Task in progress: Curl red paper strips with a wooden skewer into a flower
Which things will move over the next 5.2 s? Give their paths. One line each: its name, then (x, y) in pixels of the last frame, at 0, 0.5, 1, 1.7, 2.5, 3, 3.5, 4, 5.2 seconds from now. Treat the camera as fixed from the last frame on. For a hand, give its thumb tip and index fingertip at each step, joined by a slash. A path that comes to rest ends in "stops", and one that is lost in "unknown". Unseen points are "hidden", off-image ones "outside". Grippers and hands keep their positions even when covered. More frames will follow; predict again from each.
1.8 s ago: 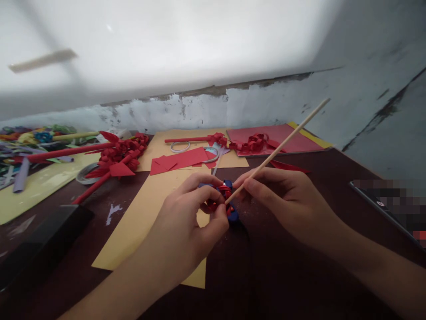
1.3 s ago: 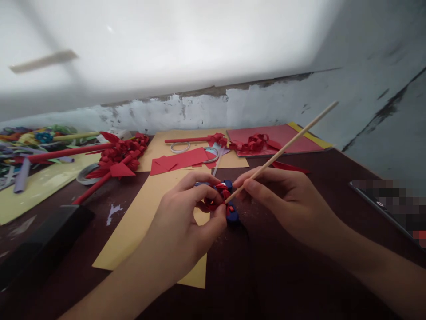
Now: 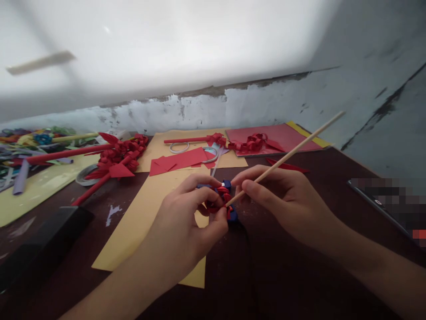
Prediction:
wooden skewer: (285, 159) (288, 161) (284, 159) (285, 154) (285, 158) (282, 162) (281, 161) (276, 162) (282, 156)
right hand: (237, 183)/(232, 186) (236, 186)/(230, 185) (235, 190)/(230, 187) (254, 164)/(248, 184) (241, 179)/(238, 193) (241, 178)/(234, 189) (241, 178)/(234, 191) (239, 177)/(235, 185) (252, 165)/(249, 179)

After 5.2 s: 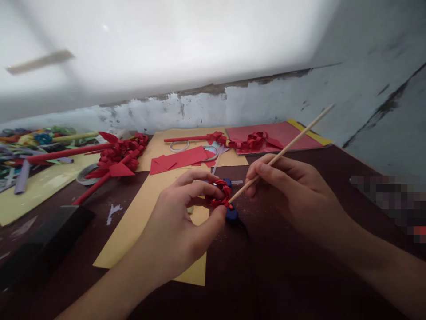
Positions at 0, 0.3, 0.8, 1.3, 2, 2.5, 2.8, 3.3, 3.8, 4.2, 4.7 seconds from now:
wooden skewer: (282, 153) (281, 153) (318, 163) (279, 212) (300, 214) (328, 166) (322, 167) (319, 169) (320, 169) (313, 171) (307, 170)
curled red paper strip: (221, 195) (221, 195) (218, 188) (224, 189) (222, 187) (223, 191) (227, 197) (228, 201) stops
left hand: (224, 206)/(229, 205) (223, 206)/(230, 204) (225, 202)/(227, 194) (234, 202)/(235, 196) (227, 193)/(232, 200) (225, 198)/(230, 206) (229, 202)/(234, 213) (232, 207)/(234, 216) (230, 208)/(234, 215) (229, 216)/(233, 219) (227, 218)/(236, 221)
right hand: (252, 163)/(249, 177) (253, 163)/(249, 177) (269, 158)/(258, 163) (233, 203)/(241, 191) (251, 191)/(244, 184) (303, 126)/(284, 181) (290, 133)/(278, 184) (284, 136)/(274, 189) (278, 143)/(270, 192) (271, 149)/(265, 183) (271, 145)/(268, 182)

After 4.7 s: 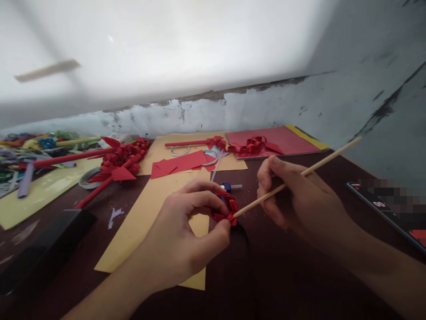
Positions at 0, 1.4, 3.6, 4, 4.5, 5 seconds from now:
wooden skewer: (297, 178) (298, 176) (307, 220) (285, 224) (288, 212) (286, 209)
curled red paper strip: (226, 208) (225, 208) (220, 203) (220, 212) (220, 204) (221, 192)
left hand: (226, 222)/(234, 225) (224, 220)/(233, 224) (229, 211)/(230, 211) (228, 217)/(225, 223) (225, 215)/(224, 205) (221, 205)/(238, 198)
right hand: (265, 154)/(263, 189) (267, 152)/(270, 189) (260, 193)/(247, 200) (230, 219)/(225, 208) (227, 210)/(231, 192) (228, 207)/(236, 192)

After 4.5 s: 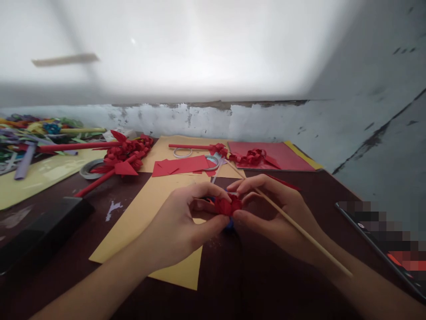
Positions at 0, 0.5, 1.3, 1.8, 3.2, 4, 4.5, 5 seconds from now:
wooden skewer: (288, 219) (286, 215) (294, 217) (307, 173) (268, 183) (274, 184) (271, 185) (264, 184)
curled red paper strip: (227, 206) (229, 195) (227, 196) (222, 192) (219, 197) (220, 198) (219, 204) (216, 202)
left hand: (231, 216)/(230, 207) (229, 207)/(244, 203) (227, 210)/(230, 209) (222, 195)/(226, 205) (220, 205)/(221, 214) (223, 200)/(225, 214) (220, 202)/(224, 214) (217, 203)/(221, 214)
right hand: (233, 212)/(238, 196) (235, 209)/(242, 197) (238, 198)/(243, 196) (270, 173)/(267, 170) (246, 184)/(245, 193) (247, 185)/(245, 194) (244, 188)/(241, 196) (242, 187)/(238, 193)

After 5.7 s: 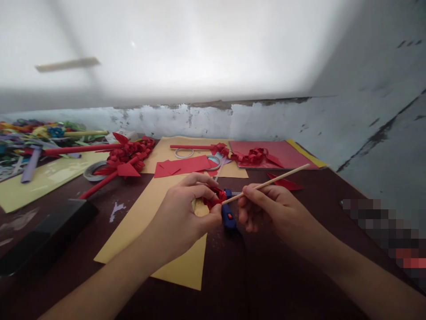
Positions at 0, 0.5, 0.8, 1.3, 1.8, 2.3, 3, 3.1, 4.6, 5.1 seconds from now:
wooden skewer: (266, 184) (264, 185) (264, 185) (261, 185) (264, 185) (266, 190) (277, 204) (278, 204) (283, 203) (283, 204)
curled red paper strip: (215, 198) (214, 197) (214, 197) (215, 197) (214, 197) (212, 199) (224, 205) (224, 206) (220, 203) (222, 201)
left hand: (220, 204)/(222, 210) (218, 206)/(219, 209) (217, 204)/(220, 206) (218, 207)/(223, 206) (220, 204)/(223, 206) (221, 207)/(224, 208) (230, 215)/(232, 215) (229, 214)/(234, 215) (227, 209)/(225, 212) (229, 204)/(224, 215)
right hand: (242, 187)/(239, 208) (242, 186)/(239, 206) (243, 185)/(241, 207) (243, 184)/(242, 207) (244, 183)/(241, 206) (253, 199)/(253, 200) (247, 208)/(243, 210) (248, 207)/(244, 210) (244, 209)/(239, 208) (244, 211)/(236, 207)

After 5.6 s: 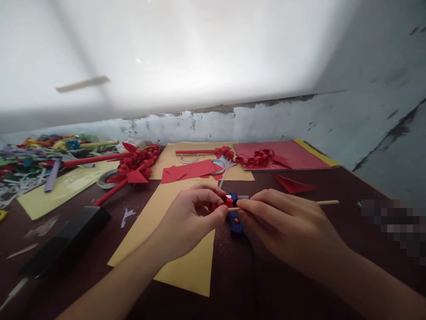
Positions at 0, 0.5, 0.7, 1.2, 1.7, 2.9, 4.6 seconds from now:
wooden skewer: (282, 205) (280, 204) (278, 204) (269, 195) (222, 149) (261, 254) (340, 302)
curled red paper strip: (221, 204) (221, 205) (221, 205) (214, 197) (179, 167) (203, 239) (257, 253)
blue hot glue gun: (233, 208) (233, 208) (233, 208) (233, 208) (233, 208) (224, 198) (210, 203)
left hand: (231, 206)/(228, 215) (230, 208)/(229, 215) (230, 210)/(229, 215) (222, 201)/(220, 204) (188, 168)/(187, 174) (207, 243)/(203, 248) (258, 265)/(255, 268)
right hand: (242, 211)/(239, 207) (243, 210)/(235, 205) (243, 209)/(235, 205) (251, 202)/(242, 192) (240, 211)/(242, 212) (235, 210)/(236, 200) (211, 221)/(214, 212)

